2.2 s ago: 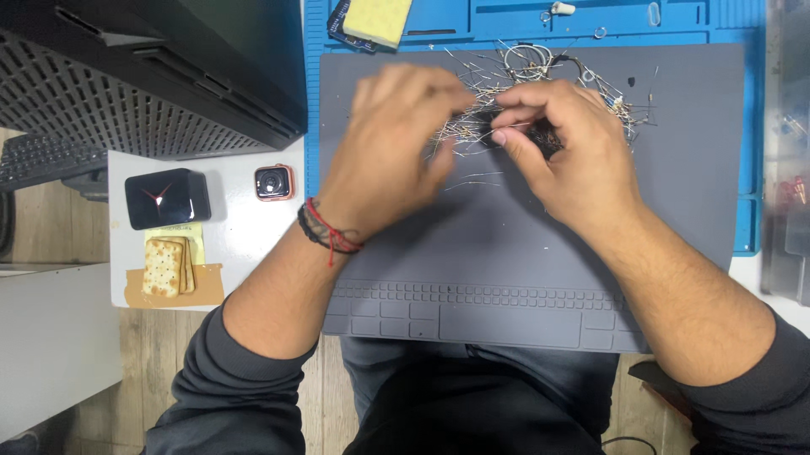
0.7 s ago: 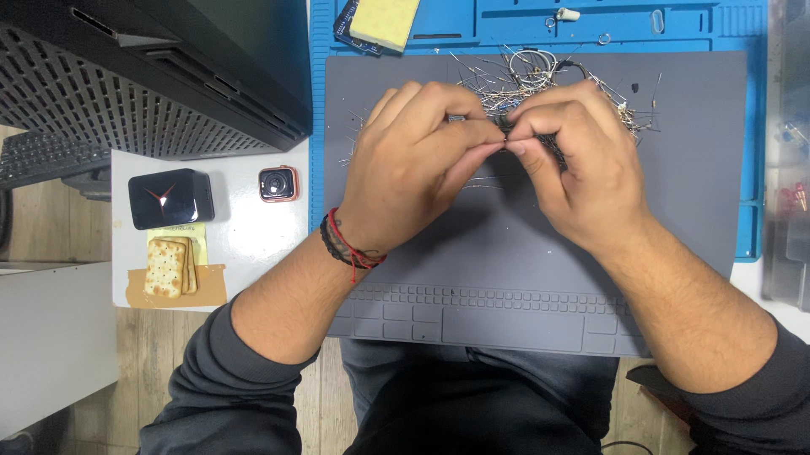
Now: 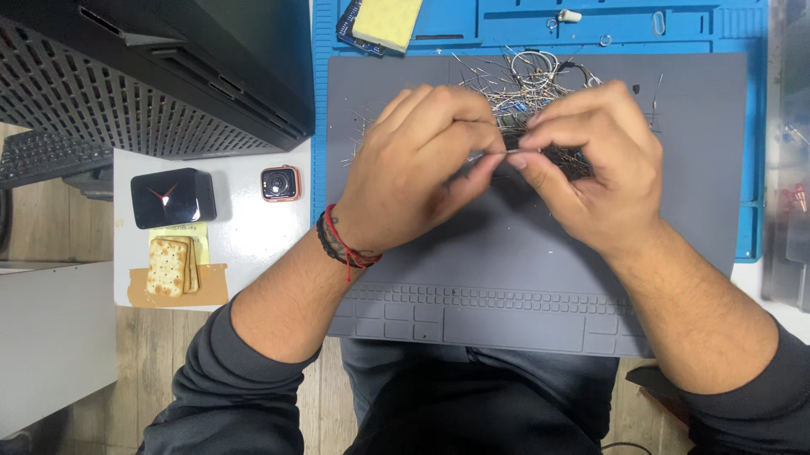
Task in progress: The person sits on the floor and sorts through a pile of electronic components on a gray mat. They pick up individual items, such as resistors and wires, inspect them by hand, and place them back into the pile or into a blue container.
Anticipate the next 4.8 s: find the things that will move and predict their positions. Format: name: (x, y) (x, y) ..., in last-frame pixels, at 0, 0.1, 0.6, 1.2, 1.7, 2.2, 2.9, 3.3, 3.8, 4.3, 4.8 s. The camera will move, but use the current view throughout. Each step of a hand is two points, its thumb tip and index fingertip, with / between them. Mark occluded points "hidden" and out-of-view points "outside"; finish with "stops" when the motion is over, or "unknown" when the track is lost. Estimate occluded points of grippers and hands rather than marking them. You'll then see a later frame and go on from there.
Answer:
small resistor with wire leads: (510, 152) (511, 157) (514, 168) (521, 157) (517, 170) (525, 173) (527, 175) (527, 177) (523, 190) (520, 149) (524, 157)
left hand: (497, 148)/(493, 151) (499, 152)/(493, 156) (499, 164)/(496, 162) (511, 170)/(503, 148) (503, 161)/(505, 160) (508, 181)/(512, 174) (506, 177)/(504, 177) (502, 180)/(503, 179) (505, 188)/(500, 191) (515, 169)/(509, 131) (503, 158)/(501, 151)
right hand: (511, 147)/(529, 138) (513, 151)/(527, 149) (515, 171)/(532, 157) (544, 153)/(551, 152) (524, 168)/(531, 161) (541, 166)/(545, 163) (545, 168)/(548, 167) (548, 167)/(553, 169) (545, 174)/(549, 179) (528, 139)/(540, 142) (546, 144)/(558, 146)

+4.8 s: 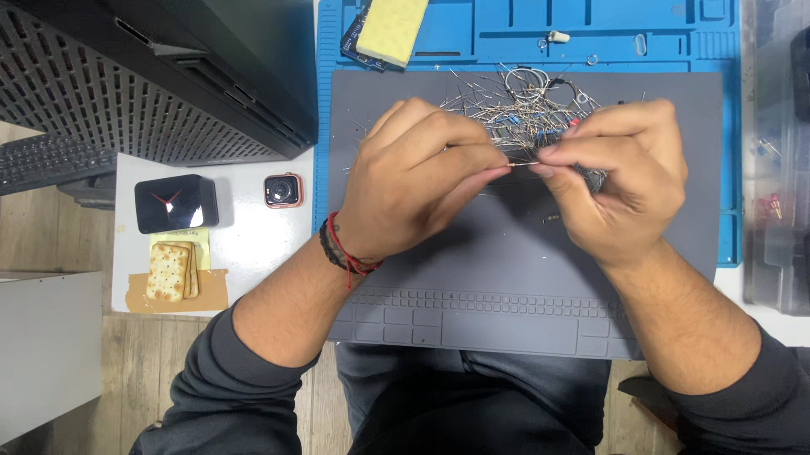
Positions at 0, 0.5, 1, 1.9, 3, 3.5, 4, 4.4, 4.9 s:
left hand: (500, 164)/(498, 158) (499, 170)/(492, 169) (507, 175)/(504, 170) (502, 173)/(505, 167) (495, 149)/(490, 157) (500, 151)/(494, 161) (486, 152)/(478, 146) (481, 130)/(465, 131) (495, 150)/(477, 147)
right hand: (539, 153)/(551, 155) (532, 168)/(538, 150) (535, 173)/(539, 160) (521, 171)/(526, 158) (662, 181)/(681, 161) unknown

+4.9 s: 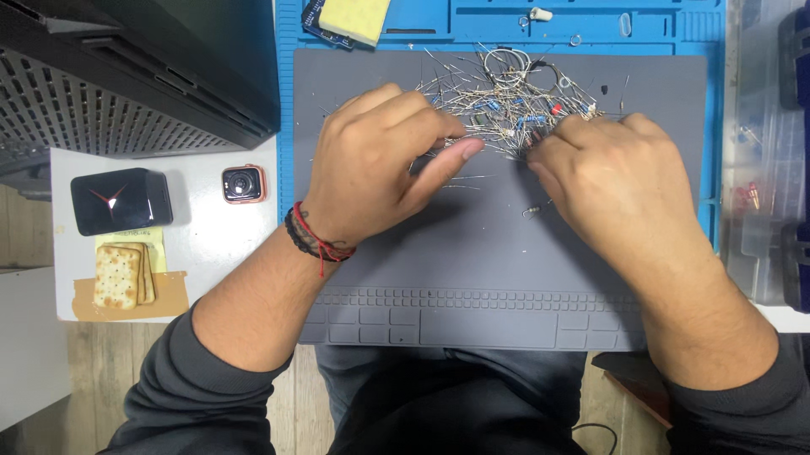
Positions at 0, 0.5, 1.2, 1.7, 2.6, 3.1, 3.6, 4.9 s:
small beige resistor with wire leads: hidden (531, 144) (493, 163) (497, 162) (507, 188) (517, 182) (516, 187) (511, 194)
left hand: (477, 142)/(457, 138) (488, 170)/(475, 146) (481, 164)/(468, 172) (491, 181)/(483, 148) (480, 165)/(502, 175) (474, 159)/(497, 174) (479, 161)/(498, 174) (460, 162)/(505, 186)
right hand: (538, 153)/(553, 168) (540, 145)/(552, 139) (508, 165)/(502, 154) (513, 156)/(511, 154) (507, 186)/(516, 181) (516, 182)/(534, 171) (522, 187)/(533, 181) (506, 194)/(523, 184)

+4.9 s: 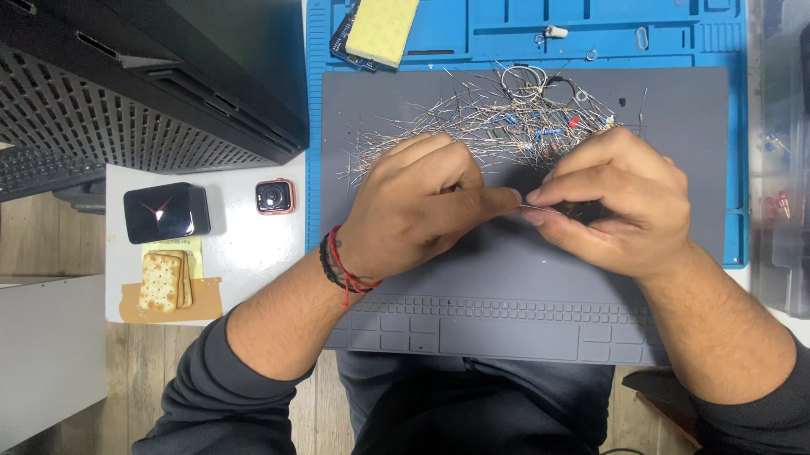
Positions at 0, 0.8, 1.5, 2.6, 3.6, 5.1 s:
left hand: (475, 176)/(518, 198) (511, 197)/(513, 191) (521, 203)/(488, 206) (499, 195)/(510, 193) (494, 185)/(512, 197) (510, 204)/(479, 216)
right hand: (521, 206)/(537, 196) (522, 203)/(529, 196) (525, 199)/(537, 199) (539, 200)/(550, 194) (529, 197)/(537, 189) (518, 200)/(528, 197)

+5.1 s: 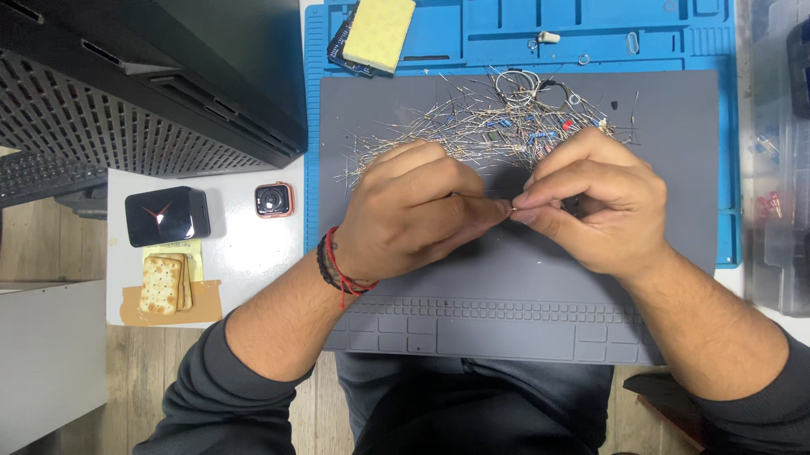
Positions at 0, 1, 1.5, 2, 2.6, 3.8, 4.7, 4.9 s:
small tan resistor with wire leads: hidden hidden hidden hidden hidden (520, 163) (526, 184) (525, 187)
left hand: (503, 205)/(473, 217) (487, 168)/(474, 171) (487, 161)/(473, 168) (448, 132)/(440, 138) (425, 101)/(433, 78) (506, 166)/(510, 161) (507, 181)/(520, 178) (508, 184)/(521, 180)
right hand: (512, 202)/(522, 199) (789, 213)/(790, 135) unknown

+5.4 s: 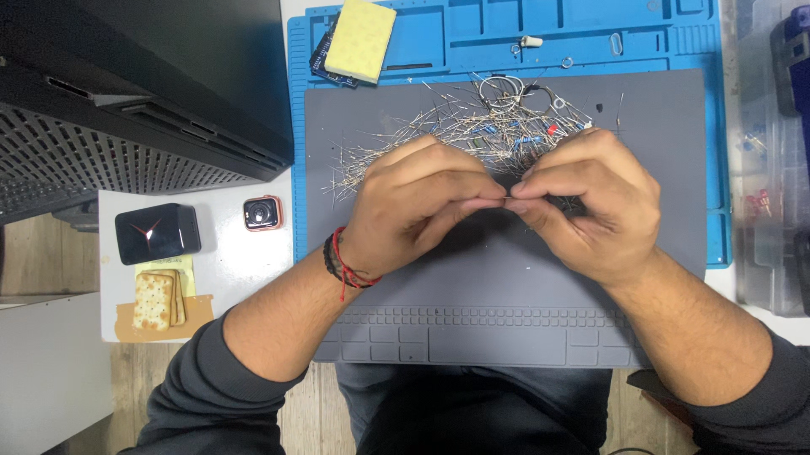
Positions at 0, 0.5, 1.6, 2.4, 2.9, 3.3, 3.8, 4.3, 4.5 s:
right hand: (512, 197)/(520, 192) (504, 199)/(519, 191) (515, 200)/(517, 192) (518, 196)/(518, 190) (520, 184)/(521, 185) (511, 201)/(531, 169) (514, 196)/(527, 190) stops

